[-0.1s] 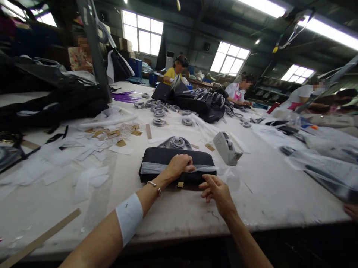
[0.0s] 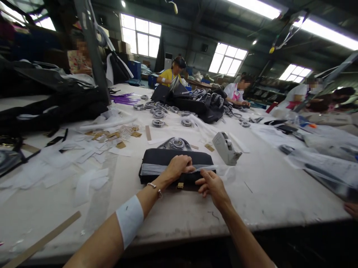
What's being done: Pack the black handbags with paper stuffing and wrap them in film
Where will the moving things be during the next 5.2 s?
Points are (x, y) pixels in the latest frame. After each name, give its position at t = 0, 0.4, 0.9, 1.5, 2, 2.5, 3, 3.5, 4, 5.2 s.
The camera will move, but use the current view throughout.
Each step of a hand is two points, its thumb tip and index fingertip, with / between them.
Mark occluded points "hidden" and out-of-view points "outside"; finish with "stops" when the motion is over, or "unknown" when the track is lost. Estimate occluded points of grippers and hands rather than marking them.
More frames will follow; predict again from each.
translucent wrapping film strip: (190, 169) (185, 170) (189, 171) (182, 171) (184, 172) (184, 171) (177, 169) stops
left hand: (193, 168)/(189, 167) (191, 167)/(189, 166) (193, 169)/(197, 167) (202, 178)/(212, 175) (205, 189)/(216, 175) (204, 189)/(215, 177) (199, 171)/(203, 171) (191, 148)/(193, 151) (164, 139)/(170, 146) (164, 165)/(165, 165)
right hand: (201, 169)/(201, 175) (195, 174)/(192, 172) (207, 180)/(203, 175) (225, 171)/(223, 172) (236, 170)/(235, 172) (226, 167)/(223, 164) (202, 167)/(200, 160) (190, 171)/(185, 163) (189, 173)/(183, 163) (186, 178)/(180, 168)

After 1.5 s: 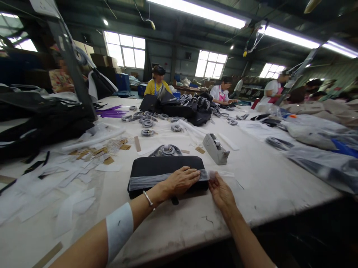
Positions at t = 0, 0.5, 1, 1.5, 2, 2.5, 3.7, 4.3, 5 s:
left hand: (193, 183)/(202, 178) (197, 193)/(206, 178) (196, 194)/(205, 180) (189, 176)/(194, 175) (178, 155)/(181, 157) (149, 149)/(157, 155) (153, 176)/(155, 175) (168, 192)/(169, 179) (159, 197)/(167, 181)
right hand: (215, 172)/(214, 173) (226, 169)/(225, 171) (214, 168)/(211, 166) (191, 172)/(190, 164) (181, 178)/(176, 169) (180, 180)/(173, 170) (178, 185)/(170, 176) (179, 185)/(171, 177) (207, 165)/(203, 159)

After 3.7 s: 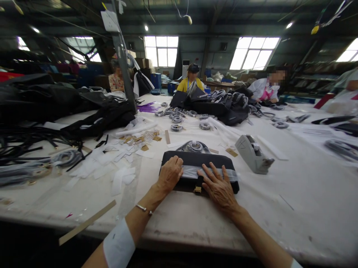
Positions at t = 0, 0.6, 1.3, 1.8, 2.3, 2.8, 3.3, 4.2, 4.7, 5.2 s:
left hand: (182, 167)/(183, 167) (195, 186)/(197, 174) (186, 189)/(195, 176) (185, 188)/(194, 176) (185, 189)/(193, 176) (189, 189)/(194, 176) (193, 188)/(194, 178) (189, 189)/(194, 176) (185, 189)/(194, 176) (186, 189)/(194, 176)
right hand: (205, 182)/(198, 172) (206, 182)/(198, 172) (242, 168)/(237, 161) (264, 150)/(266, 157) (275, 152)/(275, 157) unknown

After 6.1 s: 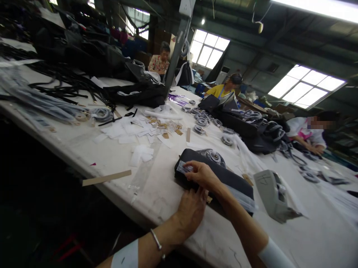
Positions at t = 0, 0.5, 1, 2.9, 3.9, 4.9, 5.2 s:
black handbag: (215, 182) (215, 182) (215, 182) (206, 174) (212, 209) (214, 197) (234, 207)
translucent wrapping film strip: (213, 185) (212, 184) (212, 184) (201, 177) hidden hidden hidden
left hand: (199, 199)/(205, 188) (200, 198)/(206, 187) (199, 198)/(206, 185) (196, 186)/(196, 166) (184, 162)/(183, 161) (191, 168)/(186, 170) (221, 199)/(226, 189)
right hand: (187, 176)/(184, 168) (193, 174)/(195, 170) (196, 176)/(203, 174) (213, 175)/(219, 162) (253, 204)/(239, 199) (231, 190)/(229, 189) (284, 243)/(276, 234)

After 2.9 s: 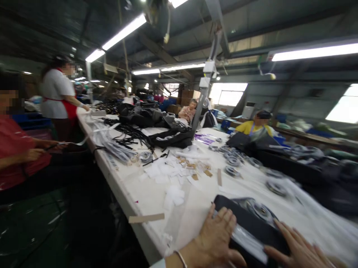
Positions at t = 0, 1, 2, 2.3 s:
black handbag: (252, 234) outside outside outside
left hand: (240, 252)/(235, 218) (219, 210)/(217, 209) (228, 221)/(223, 223) outside
right hand: (267, 242)/(270, 220) outside outside outside

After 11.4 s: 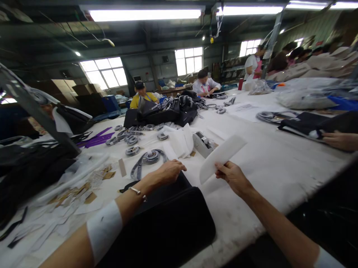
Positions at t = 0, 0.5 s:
single white foam strip: (222, 158) (201, 152)
left hand: (178, 172)/(186, 172) (176, 176)/(182, 179)
right hand: (214, 163)/(216, 166) (197, 156)/(198, 157)

